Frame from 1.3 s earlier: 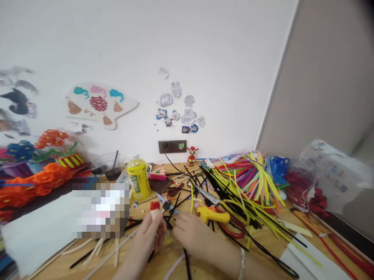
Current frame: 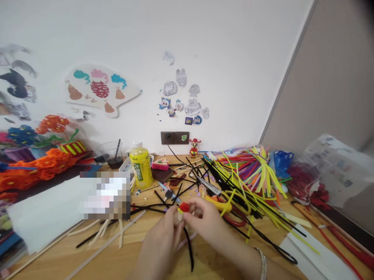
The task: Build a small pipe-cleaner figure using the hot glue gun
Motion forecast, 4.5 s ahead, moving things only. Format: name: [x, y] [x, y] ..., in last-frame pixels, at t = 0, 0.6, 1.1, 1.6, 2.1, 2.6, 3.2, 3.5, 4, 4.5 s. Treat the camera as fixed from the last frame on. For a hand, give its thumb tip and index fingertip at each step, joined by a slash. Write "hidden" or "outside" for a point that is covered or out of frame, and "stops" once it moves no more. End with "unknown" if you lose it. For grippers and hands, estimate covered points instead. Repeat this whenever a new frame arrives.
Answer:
red and cream pipe-cleaner figure: [182, 211] [184, 207] [180, 207] [179, 208] [182, 210] [183, 213] [181, 214] [183, 223] [184, 221] [183, 228]
yellow pipe cleaner: [180, 212] [179, 211] [179, 210] [180, 209] [182, 211] [183, 213] [186, 216] [187, 217] [185, 220] hidden
left hand: [180, 221]/[179, 211] [177, 221]/[180, 205] [176, 215]/[176, 206] [183, 211]/[183, 210] [184, 212]/[187, 217] [185, 212]/[187, 225] [183, 218]/[184, 211] [187, 225]/[185, 222] [186, 222]/[184, 219] [183, 235]/[183, 230]
right hand: [185, 216]/[183, 208] [183, 213]/[185, 211] [182, 215]/[180, 209] [185, 212]/[181, 210] [185, 212]/[185, 205] [185, 215]/[182, 212] [183, 218]/[183, 220] [183, 223]/[184, 227] [188, 218]/[186, 224] [183, 228]/[187, 228]

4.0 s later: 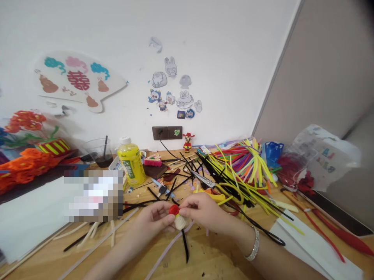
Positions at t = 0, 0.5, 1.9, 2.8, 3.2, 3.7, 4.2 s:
red and cream pipe-cleaner figure: [177, 216] [177, 223] [179, 218] [184, 223] [183, 219] [187, 224] [178, 209]
yellow pipe cleaner: [178, 215] hidden [181, 216] [185, 220] [181, 215] [185, 224] [177, 210]
left hand: [179, 217]/[178, 214] [177, 229]/[177, 224] [182, 221]/[180, 214] [182, 229]/[183, 223] [181, 227]/[180, 220] [183, 232]/[185, 221] [176, 216]/[177, 207]
right hand: [181, 213]/[179, 219] [176, 223]/[180, 223] [181, 216]/[180, 215] [184, 213]/[187, 213] [179, 206]/[183, 208] [178, 214]/[186, 214] [180, 212]/[180, 214]

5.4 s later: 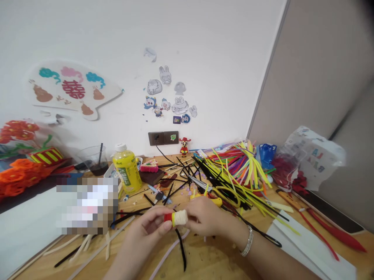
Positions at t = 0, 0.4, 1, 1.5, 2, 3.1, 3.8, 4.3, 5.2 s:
red and cream pipe-cleaner figure: [175, 219] [175, 220] [177, 227] [177, 227] [176, 219] [175, 223] [181, 229] [173, 219] [170, 217]
yellow pipe cleaner: [174, 219] [180, 212] [180, 217] [183, 215] [183, 211] [183, 212] [181, 227] [176, 219] [174, 216]
left hand: [174, 221]/[173, 214] [174, 224]/[177, 217] [177, 230]/[178, 225] [177, 232]/[177, 223] [176, 223]/[179, 216] [177, 227]/[179, 222] [178, 237]/[184, 229] [175, 226]/[176, 213] [172, 220]/[170, 212]
right hand: [182, 221]/[184, 223] [177, 219]/[174, 213] [177, 218]/[178, 219] [176, 218]/[178, 218] [178, 213]/[179, 214] [177, 216]/[177, 217] [176, 221]/[179, 219] [174, 214]/[172, 213] [175, 218]/[173, 220]

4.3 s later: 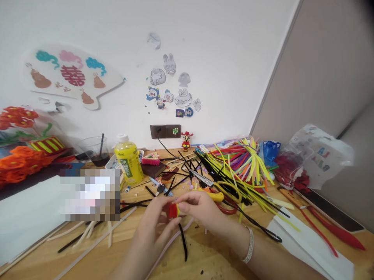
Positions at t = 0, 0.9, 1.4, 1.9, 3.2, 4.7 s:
red and cream pipe-cleaner figure: [175, 211] [172, 209] [186, 235] [188, 252] [182, 217] [180, 226]
yellow pipe cleaner: [178, 211] [176, 208] [202, 240] [198, 261] [178, 244] [177, 250]
left hand: [177, 218]/[178, 206] [175, 212]/[172, 205] [188, 241]/[191, 230] [189, 255]/[194, 251] [182, 223]/[185, 216] [180, 229]/[182, 227]
right hand: [176, 207]/[174, 205] [178, 210]/[176, 212] [187, 229]/[177, 222] [189, 254]/[175, 243] [188, 220]/[187, 217] [186, 229]/[179, 224]

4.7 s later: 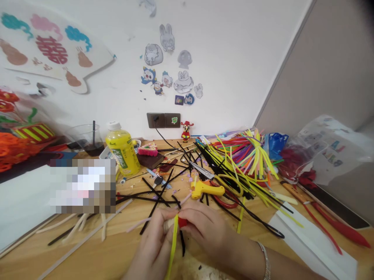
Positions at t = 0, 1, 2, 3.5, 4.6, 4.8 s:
red and cream pipe-cleaner figure: [176, 222] [175, 212] [162, 202] [164, 203] [168, 208] [169, 209]
yellow pipe cleaner: [173, 249] [172, 243] [139, 225] [139, 232] [150, 237] [151, 238]
yellow hot glue gun: [207, 189] [207, 189] [207, 189] [211, 171] [201, 188] [202, 189]
left hand: [177, 225]/[179, 223] [177, 219]/[177, 212] [165, 200]/[164, 202] [169, 197]/[162, 189] [176, 205]/[164, 191] [175, 206]/[165, 191]
right hand: [183, 227]/[175, 222] [181, 215]/[172, 199] [214, 174]/[208, 171] [214, 171]/[210, 186] [201, 194]/[193, 191] [201, 196]/[194, 193]

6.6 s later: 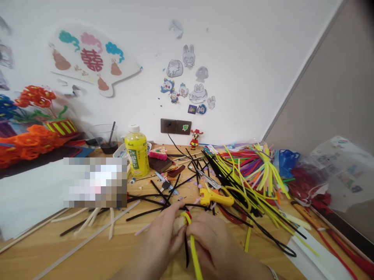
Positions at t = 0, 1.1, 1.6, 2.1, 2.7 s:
yellow pipe cleaner: [194, 253] [217, 252] [220, 252] [212, 259] [224, 249]
left hand: [179, 225]/[182, 206] [178, 223]/[184, 215] [178, 222]/[184, 215] [188, 218]/[183, 210] [184, 212]/[184, 203]
right hand: [192, 240]/[186, 242] [199, 238]/[185, 230] [196, 235]/[181, 231] [195, 238]/[182, 230] [202, 231]/[194, 233]

